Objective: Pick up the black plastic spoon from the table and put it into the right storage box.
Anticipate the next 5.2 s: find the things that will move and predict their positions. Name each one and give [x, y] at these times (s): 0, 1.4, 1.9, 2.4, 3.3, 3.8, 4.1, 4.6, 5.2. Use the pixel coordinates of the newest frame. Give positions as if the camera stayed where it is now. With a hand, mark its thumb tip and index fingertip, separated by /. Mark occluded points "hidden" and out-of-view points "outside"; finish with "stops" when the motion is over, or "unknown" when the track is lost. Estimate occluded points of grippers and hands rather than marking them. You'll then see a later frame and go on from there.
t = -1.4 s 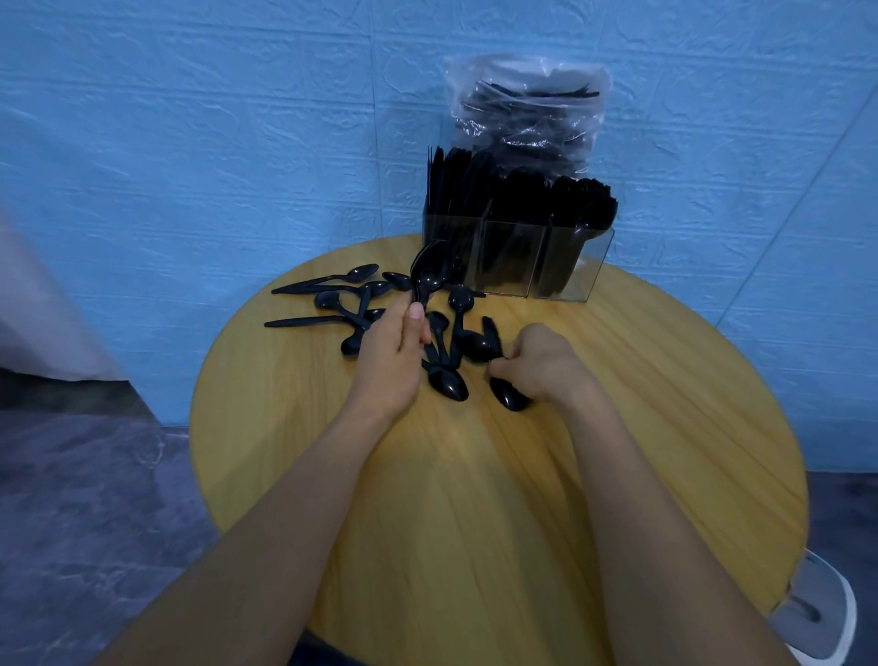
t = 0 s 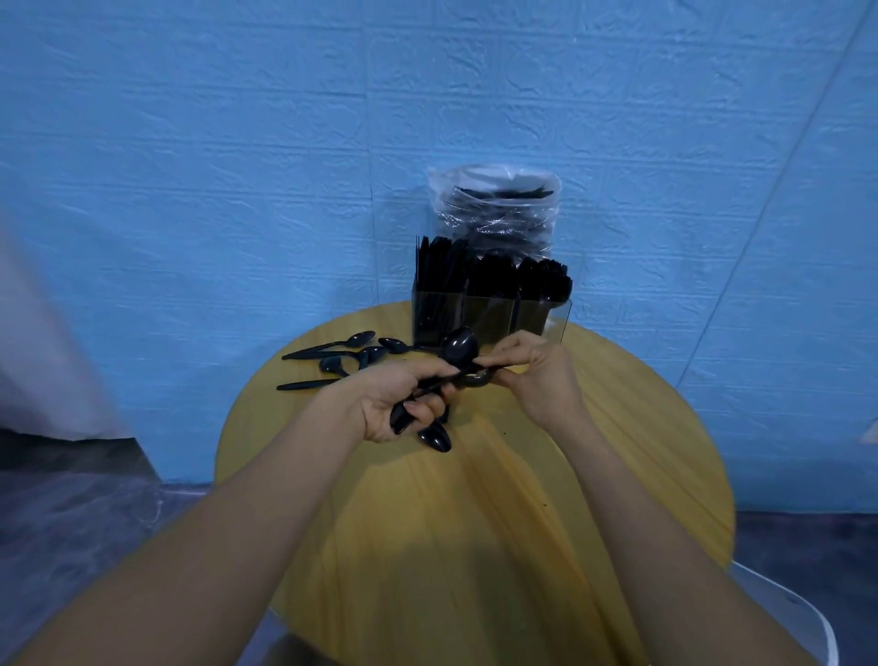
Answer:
stack of black plastic spoons: [442, 368] [457, 351] [468, 345] [456, 347] [505, 349] [561, 303] [571, 291] [578, 264] [533, 280]
black plastic spoon: [446, 386] [489, 354] [483, 363] [476, 362] [507, 349] [561, 303] [571, 291] [578, 264] hidden
left hand: [460, 371]/[457, 384] [469, 351]/[475, 366] [473, 335]/[489, 382] [470, 347]/[486, 366] [512, 318]/[536, 370] [575, 316]/[556, 329] [554, 295]/[554, 312] [501, 335]/[525, 305] [500, 327]/[523, 296]
right hand: [481, 372]/[472, 354] [477, 349]/[474, 340] [471, 345]/[471, 334] [462, 348]/[470, 352] [521, 273]/[511, 268] [563, 257]/[558, 285] [570, 258]/[583, 273] [594, 221]/[604, 236] [528, 269]/[529, 245]

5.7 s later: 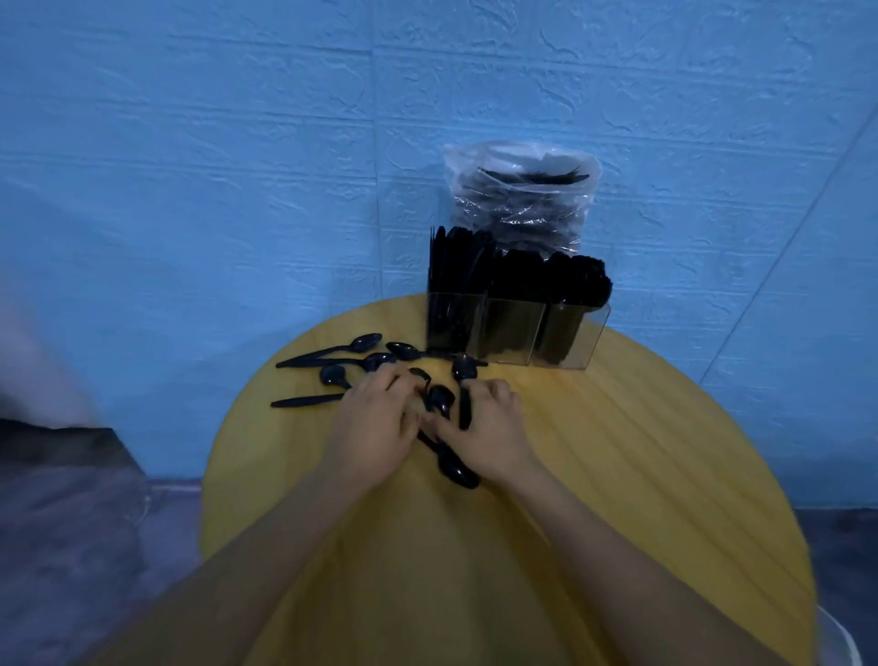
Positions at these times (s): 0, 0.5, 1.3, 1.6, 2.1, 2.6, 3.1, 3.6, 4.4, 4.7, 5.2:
black plastic spoon: [348, 387] [344, 402] [357, 422] stops
black plastic spoon: [427, 391] [427, 391] [427, 391] [427, 391] [427, 391] [427, 391] [427, 391] [427, 391] [427, 391] [426, 399] [394, 394]
black plastic spoon: [465, 391] [450, 407] [487, 383] [494, 378] [516, 389] [535, 363] [524, 365] [479, 394] [403, 382] [341, 405] [341, 410]
black plastic spoon: [439, 450] [457, 414] [471, 403] [461, 385] [457, 369] [478, 412] [471, 402] [461, 399] [403, 378] [349, 398] [352, 402]
black plastic spoon: [440, 415] [447, 411] [458, 393] [441, 368] [439, 365] [457, 405] [470, 402] [460, 399] [403, 377] [351, 397] [355, 401]
left hand: [413, 408]/[424, 379] [402, 427]/[408, 399] [462, 375]/[464, 396] [449, 369]/[465, 379] [448, 364]/[458, 370] [468, 387]/[488, 386] [479, 387]/[494, 402] [466, 380]/[473, 360] [406, 365]/[420, 375] [350, 381]/[370, 393] [352, 386]/[368, 368]
right hand: [426, 410]/[459, 377] [455, 416]/[466, 411] [466, 389]/[460, 406] [476, 377]/[459, 388] [488, 380]/[479, 395] [499, 373]/[508, 364] [514, 353]/[503, 370] [478, 384]/[456, 367] [456, 402]/[471, 373] [431, 411]/[450, 400] [412, 405]/[408, 398]

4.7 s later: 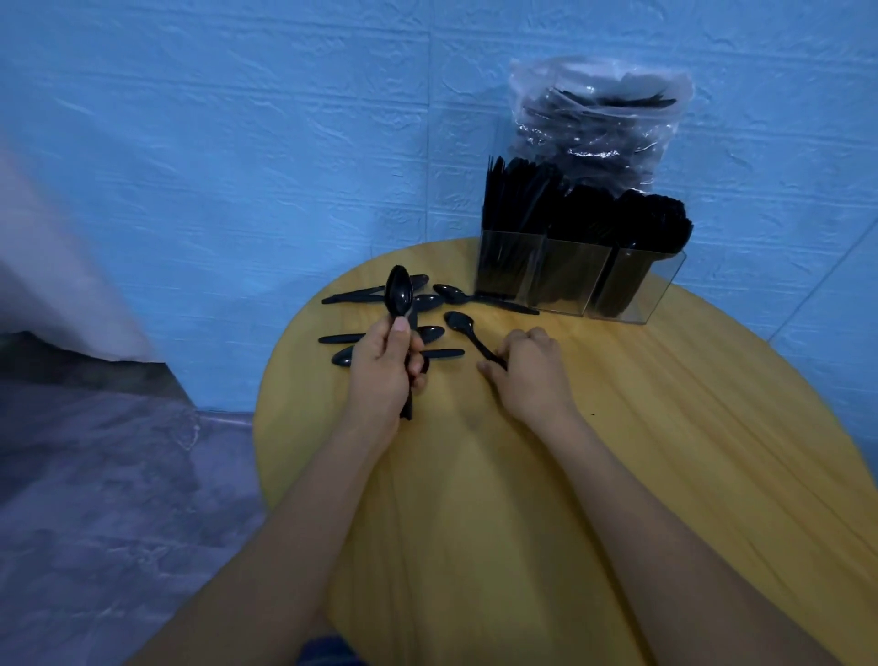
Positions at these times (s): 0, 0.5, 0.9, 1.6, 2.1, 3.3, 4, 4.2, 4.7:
black plastic spoon: [365, 336] [365, 336] [365, 336] [365, 336] [458, 347] [488, 374] [488, 374] [483, 374] [523, 384]
black plastic spoon: hidden hidden hidden [415, 321] [520, 319] [533, 358] [433, 351] [418, 349] [423, 348]
black plastic spoon: [477, 342] [437, 333] [416, 363] [331, 359] [410, 359] [566, 407] [475, 398] [449, 390] [457, 390]
black plastic spoon: [402, 334] [405, 338] [399, 341] [352, 348] [400, 345] [499, 369] [434, 351] [419, 349] [424, 348]
black plastic spoon: [402, 334] [405, 338] [399, 341] [352, 348] [400, 345] [499, 369] [434, 351] [419, 349] [424, 348]
black plastic spoon: [402, 334] [405, 338] [399, 341] [352, 348] [400, 345] [499, 369] [434, 351] [419, 349] [424, 348]
left hand: [402, 317]/[422, 330] [404, 322]/[420, 305] [397, 323]/[425, 320] [349, 320]/[367, 311] [403, 321]/[423, 316] [518, 350]/[536, 358] [442, 315]/[464, 328] [420, 316]/[441, 327] [422, 315]/[443, 332]
right hand: [480, 355]/[500, 346] [466, 345]/[462, 337] [442, 366]/[428, 334] [398, 357]/[402, 318] [495, 365]/[487, 343] [562, 324]/[579, 314] [494, 339]/[504, 303] [470, 364]/[470, 324] [512, 365]/[506, 345]

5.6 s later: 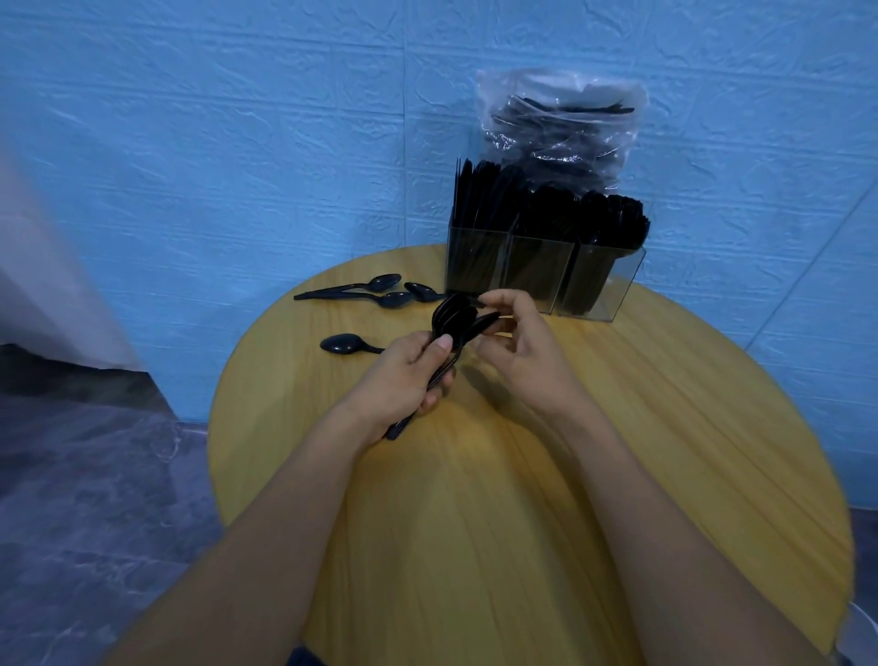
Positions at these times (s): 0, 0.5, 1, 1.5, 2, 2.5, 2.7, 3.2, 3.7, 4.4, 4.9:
black plastic spoon: [350, 287] [350, 287] [350, 287] [350, 287] [350, 287] [350, 287] [350, 287] [350, 287] [352, 287] [353, 304] [444, 318]
black plastic spoon: [359, 295] [359, 295] [359, 295] [359, 295] [359, 295] [359, 295] [359, 295] [359, 295] [361, 297] [364, 315] [456, 328]
black plastic spoon: [442, 295] [442, 295] [442, 295] [442, 295] [442, 295] [442, 295] [442, 295] [442, 295] [449, 296] [480, 312] [538, 308]
black plastic spoon: [453, 354] [480, 346] [635, 273] [694, 201] [704, 163] hidden hidden hidden hidden hidden hidden
black plastic spoon: [375, 349] [375, 349] [375, 349] [375, 349] [375, 349] [375, 349] [375, 349] [356, 345] [452, 288] [479, 292] [540, 307]
black plastic spoon: [435, 360] [463, 354] [569, 299] [650, 226] [666, 191] hidden hidden hidden hidden hidden hidden
black plastic spoon: [435, 360] [463, 354] [569, 299] [650, 226] [666, 191] hidden hidden hidden hidden hidden hidden
black plastic spoon: [435, 360] [463, 354] [569, 299] [650, 226] [666, 191] hidden hidden hidden hidden hidden hidden
black plastic spoon: [435, 360] [463, 354] [569, 299] [650, 226] [666, 191] hidden hidden hidden hidden hidden hidden
black plastic spoon: [435, 360] [463, 354] [569, 299] [650, 226] [666, 191] hidden hidden hidden hidden hidden hidden
left hand: [450, 336]/[460, 356] [490, 332]/[507, 348] [565, 311]/[553, 325] [572, 248]/[575, 223] [551, 277]/[583, 244] [557, 270]/[591, 230] [543, 281]/[573, 238] [333, 327]/[344, 308] [354, 295]/[339, 263] [346, 314]/[351, 308] [446, 336]/[445, 329]
right hand: [470, 337]/[475, 303] [497, 308]/[497, 280] [578, 255]/[582, 268] [683, 183]/[689, 185] [697, 144]/[703, 148] [603, 213]/[618, 184] [594, 233]/[609, 191] [370, 346]/[385, 326] [474, 303]/[465, 296] [485, 316]/[484, 304] [507, 287]/[512, 316]

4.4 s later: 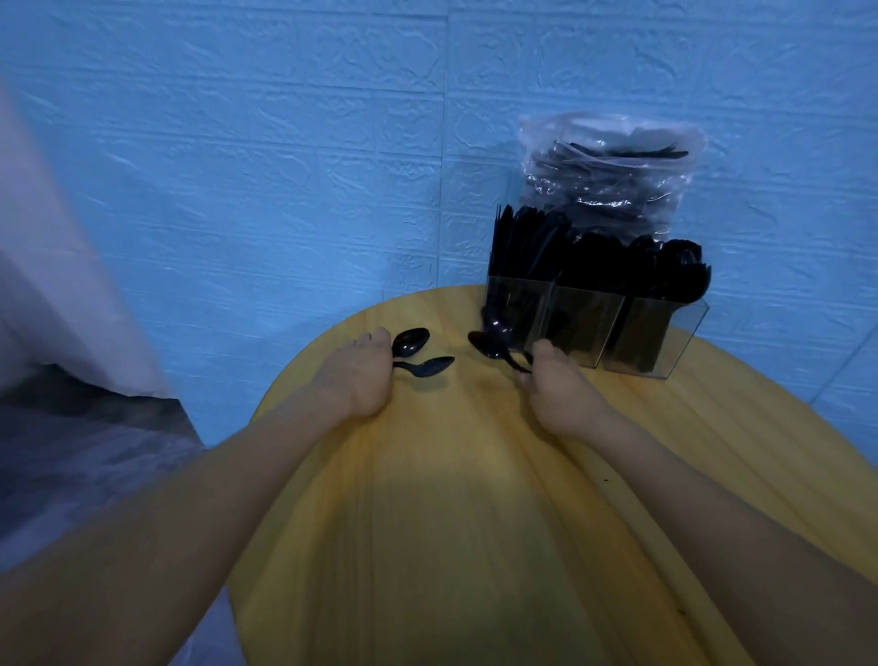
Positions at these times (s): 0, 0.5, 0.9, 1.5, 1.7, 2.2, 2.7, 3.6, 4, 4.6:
black plastic spoon: [384, 353] [483, 376] [502, 385] [556, 413] [565, 419] [534, 367] [543, 378] [547, 385] [622, 347] [757, 244]
black plastic spoon: [395, 365] [494, 387] [529, 385] [560, 398] [561, 410] [532, 366] [541, 377] [545, 384] [619, 347] [753, 245]
black plastic spoon: [519, 364] [588, 371] [609, 347] [629, 341] [636, 338] [563, 368] [553, 378] [544, 383] [619, 347] [754, 245]
black plastic spoon: [521, 350] [593, 382] [610, 350] [634, 343] [640, 341] [578, 375] [563, 385] [555, 388] [633, 348] [768, 242]
left hand: [377, 364]/[382, 358] [483, 395]/[482, 388] [532, 370]/[529, 380] [578, 362]/[593, 410] [588, 377]/[603, 422] [541, 365]/[565, 369] [549, 364]/[570, 367] [554, 370]/[576, 391] [620, 342]/[636, 348] [623, 314]/[649, 280]
right hand: [524, 371]/[524, 357] [554, 349]/[560, 382] [587, 351]/[579, 359] [595, 352]/[597, 352] [604, 345]/[605, 353] [559, 364]/[553, 363] [553, 364]/[540, 392] [563, 358]/[566, 359] [653, 289]/[650, 299] [800, 212]/[800, 217]

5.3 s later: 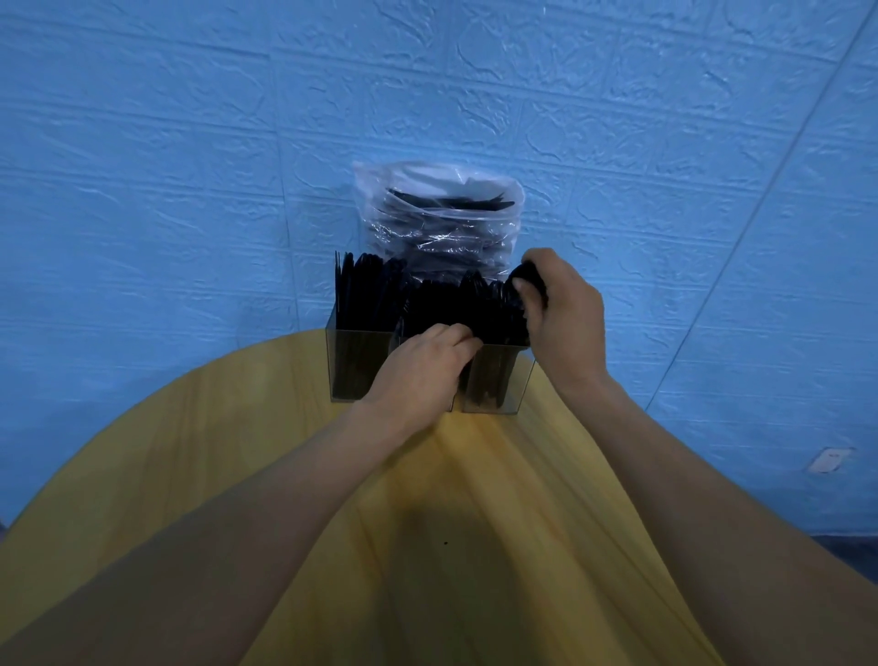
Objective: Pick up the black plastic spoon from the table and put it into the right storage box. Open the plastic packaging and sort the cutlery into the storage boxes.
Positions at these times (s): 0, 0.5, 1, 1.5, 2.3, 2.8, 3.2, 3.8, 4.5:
bundle of wrapped black cutlery: [442, 231] [442, 231] [442, 231] [431, 236] [435, 227] [434, 233] [434, 182] [450, 121] [436, 498]
clear plastic bag: [440, 221] [440, 221] [448, 225] [436, 233] [437, 241] [439, 245] [434, 241] [414, 216] [432, 233]
left hand: [460, 358]/[489, 327] [467, 356]/[494, 323] [381, 220]/[400, 182] [351, 232]/[372, 233] [351, 236]/[369, 241] [368, 239]/[372, 250] [355, 235]/[362, 246] [352, 222]/[361, 204] [325, 487]/[307, 449]
right hand: [526, 276]/[523, 269] [505, 295]/[502, 278] [420, 189]/[431, 165] [424, 260]/[403, 204] [432, 252]/[433, 232] [426, 257]/[422, 233] [430, 210]/[441, 192] [438, 168]/[461, 131] [393, 507]/[399, 422]

